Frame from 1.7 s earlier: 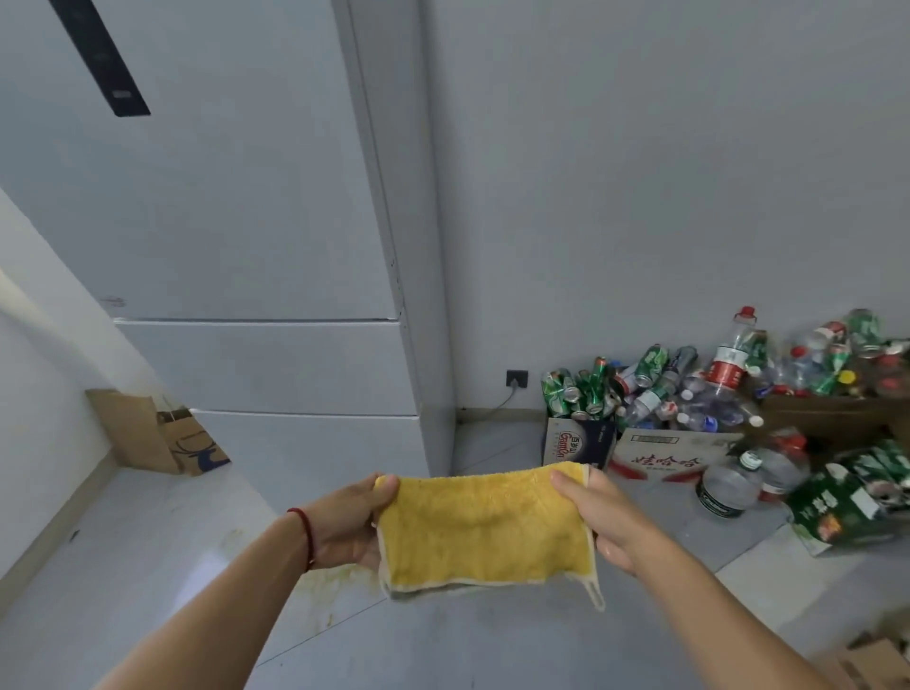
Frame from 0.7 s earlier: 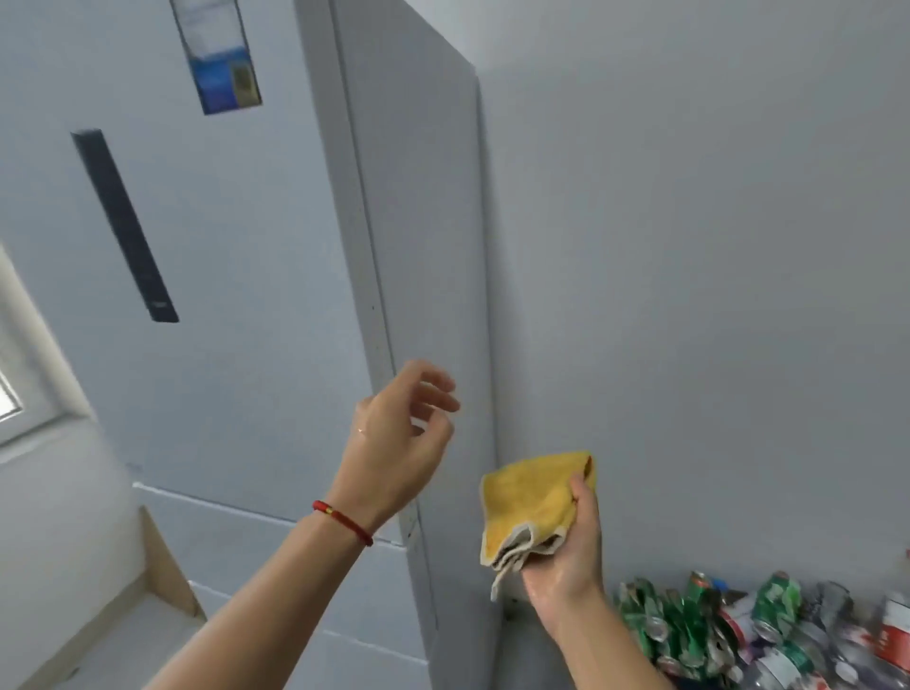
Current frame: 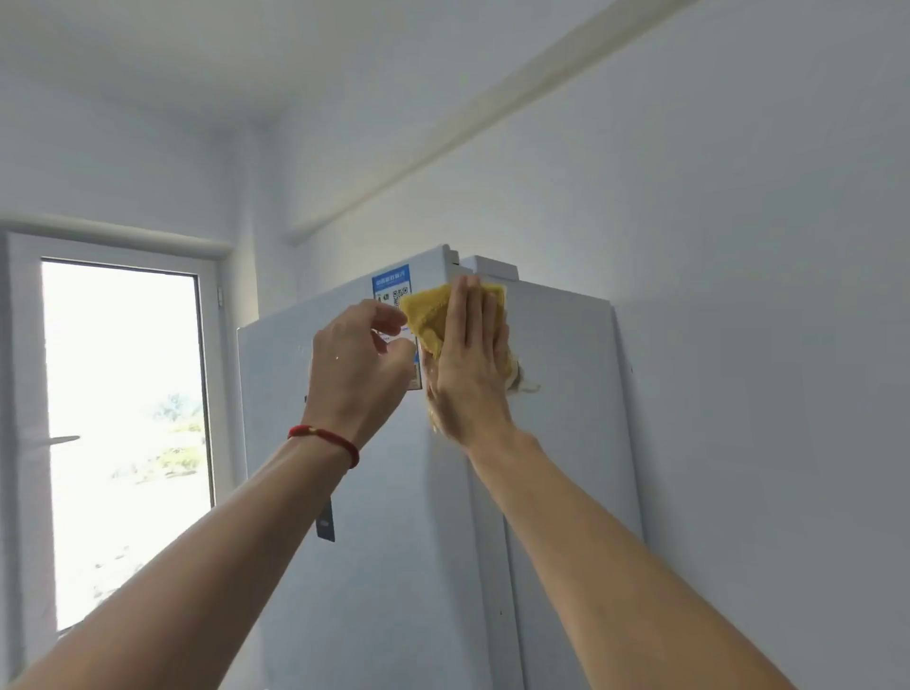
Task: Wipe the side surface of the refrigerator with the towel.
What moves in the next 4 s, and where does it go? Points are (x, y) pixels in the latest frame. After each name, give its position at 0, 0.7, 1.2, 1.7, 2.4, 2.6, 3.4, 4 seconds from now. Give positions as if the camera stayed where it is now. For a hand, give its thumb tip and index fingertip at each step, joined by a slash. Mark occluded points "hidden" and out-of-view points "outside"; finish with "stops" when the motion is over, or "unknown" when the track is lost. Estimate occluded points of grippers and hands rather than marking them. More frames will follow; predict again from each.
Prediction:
yellow towel with white trim: (455, 324) (458, 336) (455, 407) (461, 374) (489, 552) outside outside outside
left hand: (394, 336)/(405, 321) (385, 355)/(387, 340) (366, 375)/(366, 360) (391, 439)/(390, 385) (399, 609)/(416, 574) (401, 638)/(427, 609) outside outside
right hand: (426, 337)/(469, 280) (431, 351)/(471, 293) (440, 443)/(448, 379) (443, 395)/(481, 337) (470, 569)/(508, 516) outside/(536, 677) outside outside

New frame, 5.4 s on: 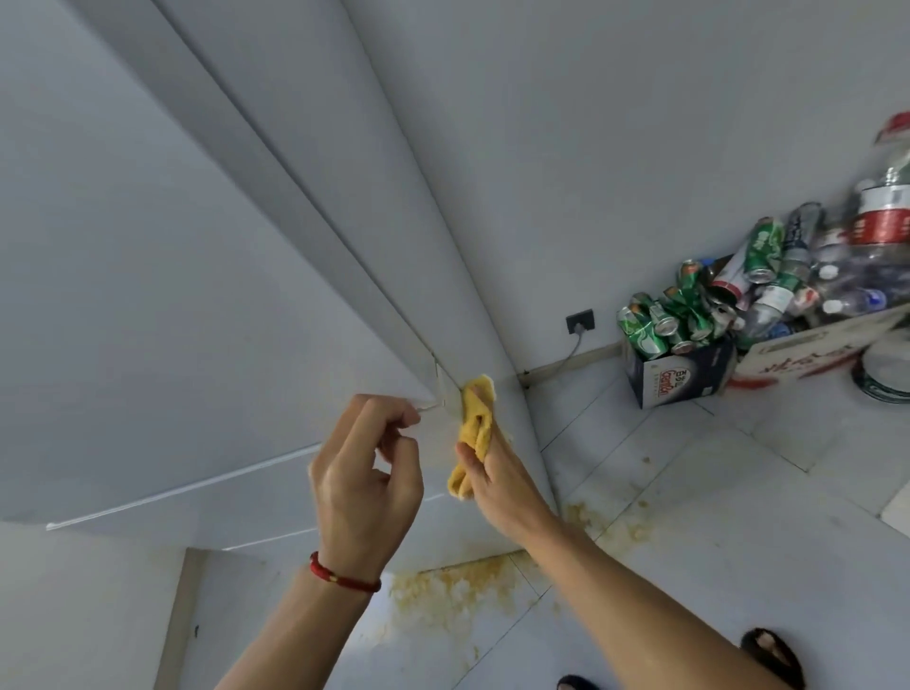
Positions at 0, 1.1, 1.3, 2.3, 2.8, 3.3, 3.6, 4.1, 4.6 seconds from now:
yellow towel with white trim: (473, 427) (510, 455) (515, 459) (532, 483) (516, 478) (561, 525) (549, 512) (553, 517) (558, 529)

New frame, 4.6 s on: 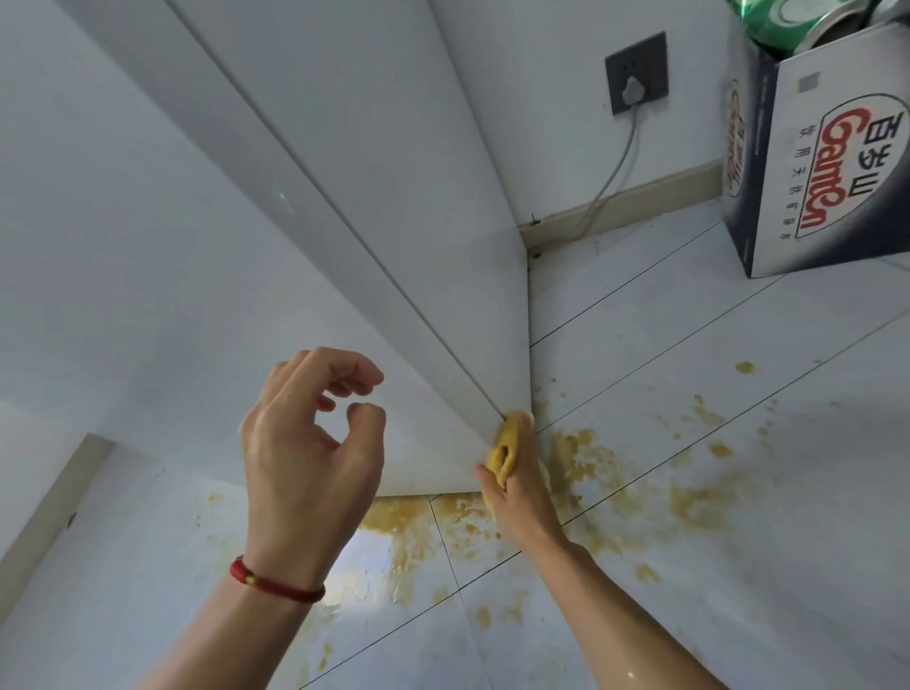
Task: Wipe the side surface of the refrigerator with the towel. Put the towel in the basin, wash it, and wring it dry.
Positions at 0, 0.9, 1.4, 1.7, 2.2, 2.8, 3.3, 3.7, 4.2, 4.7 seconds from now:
yellow towel with white trim: (505, 455) (479, 449) (485, 509) (487, 563) (542, 588) hidden hidden hidden outside outside
left hand: (356, 412)/(381, 381) (298, 402)/(326, 365) (311, 409)/(339, 370) (385, 520)/(386, 540) (423, 627)/(459, 619) unknown
right hand: (475, 460)/(518, 407) (458, 474)/(470, 440) (475, 515)/(489, 502) (495, 574)/(498, 565) (608, 631)/(524, 569) unknown

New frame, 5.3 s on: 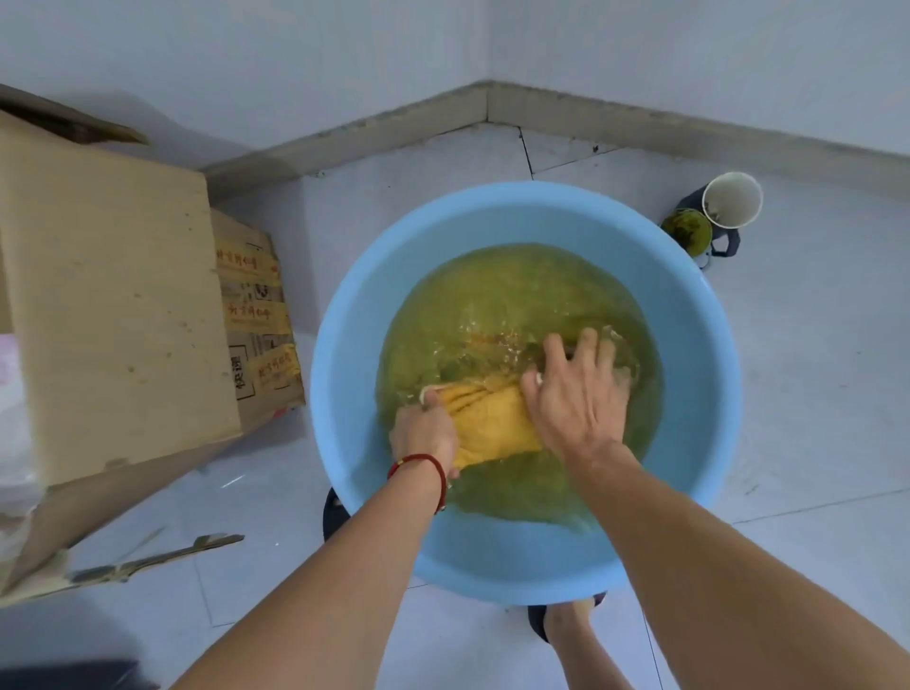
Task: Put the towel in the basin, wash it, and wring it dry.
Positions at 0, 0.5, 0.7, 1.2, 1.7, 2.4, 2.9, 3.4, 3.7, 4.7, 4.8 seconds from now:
yellow towel with white trim: (488, 418) (495, 446) (497, 416) (496, 443) (489, 376) (498, 378) (518, 411) (600, 457) (536, 492) (660, 596) (643, 609)
left hand: (428, 393)/(435, 411) (494, 366)/(500, 392) (450, 380)/(459, 392) (483, 379)/(500, 409) (472, 362)/(497, 389) (480, 359)/(504, 390) (495, 347)/(512, 368) (632, 388)/(661, 413) (458, 454)/(467, 491) (574, 472)/(643, 474) (560, 454)/(596, 462)
right hand: (539, 362)/(558, 354) (492, 343)/(507, 379) (551, 347)/(575, 347) (485, 354)/(513, 398) (487, 366)/(480, 366) (497, 376)/(484, 376) (541, 338)/(562, 361) (526, 528)/(627, 322) (580, 528)/(613, 439) (810, 524)/(506, 543) outside/(576, 647)

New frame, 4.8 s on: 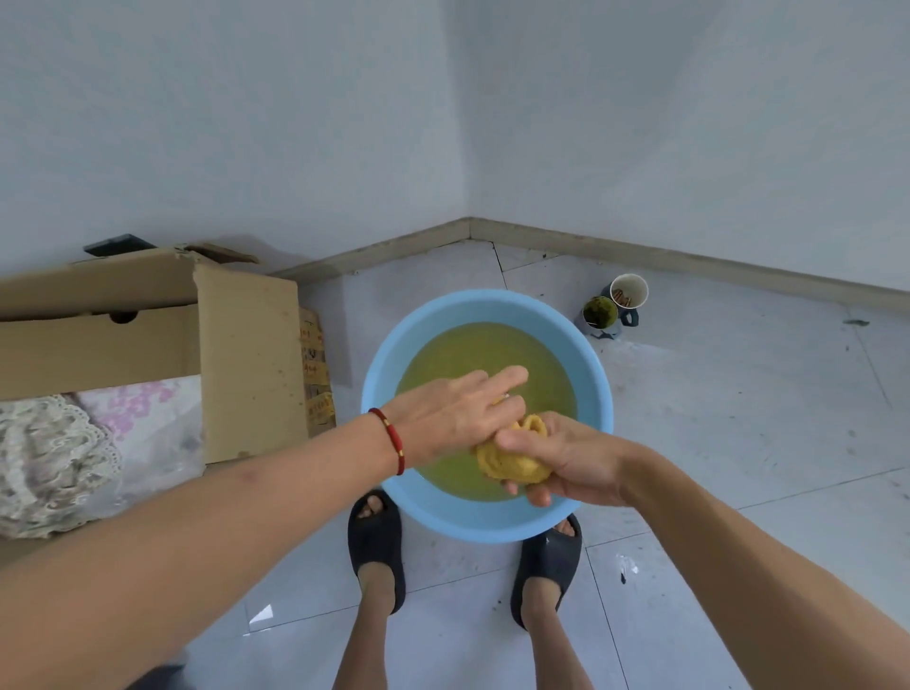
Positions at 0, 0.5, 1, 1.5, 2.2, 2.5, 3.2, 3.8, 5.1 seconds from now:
yellow towel with white trim: (512, 452) (491, 422) (511, 435) (489, 425) (496, 437) (488, 421) (495, 408) (512, 435) (498, 407)
left hand: (488, 408)/(501, 409) (484, 476)/(486, 467) (466, 413)/(487, 400) (486, 470)/(485, 449) (486, 384)/(495, 387) (458, 395)/(470, 396) (502, 441)/(491, 432) (493, 374)/(494, 381) (475, 439)/(464, 432)
right hand: (487, 442)/(486, 462) (518, 452)/(507, 433) (474, 430)/(461, 430) (503, 436)/(505, 417) (465, 451)/(424, 450) (478, 448)/(494, 440) (509, 394)/(501, 374) (485, 456)/(446, 441) (520, 419)/(511, 346)

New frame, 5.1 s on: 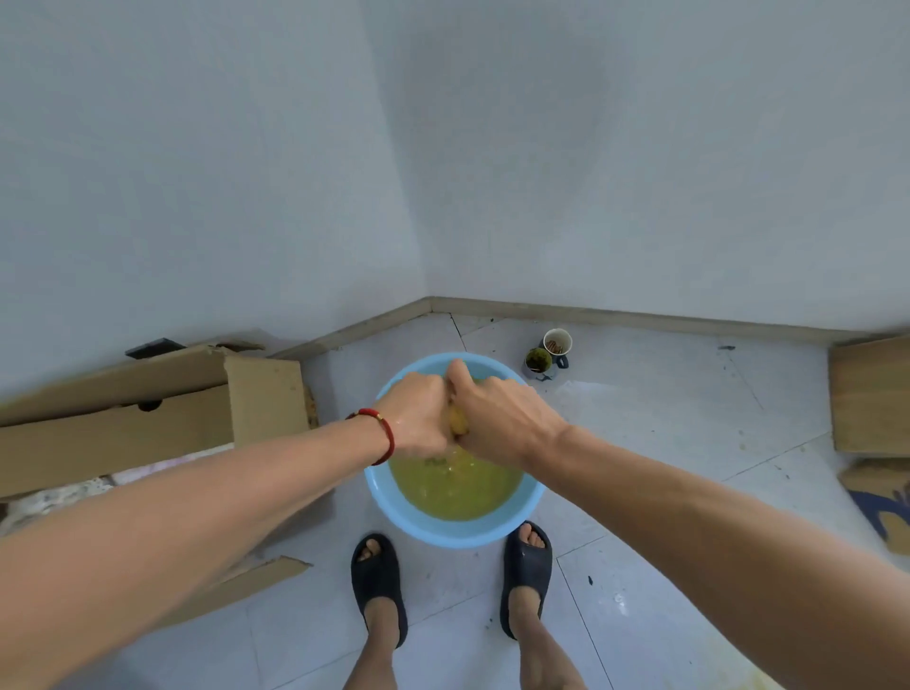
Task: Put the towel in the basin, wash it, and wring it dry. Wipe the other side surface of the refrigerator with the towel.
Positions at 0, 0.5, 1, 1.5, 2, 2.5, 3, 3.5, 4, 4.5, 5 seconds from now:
yellow towel with white trim: (456, 418) (422, 440) outside hidden hidden hidden hidden hidden hidden hidden hidden
left hand: (447, 438)/(440, 434) (350, 371)/(397, 300) unknown
right hand: (469, 423)/(460, 385) (422, 421)/(398, 439) unknown

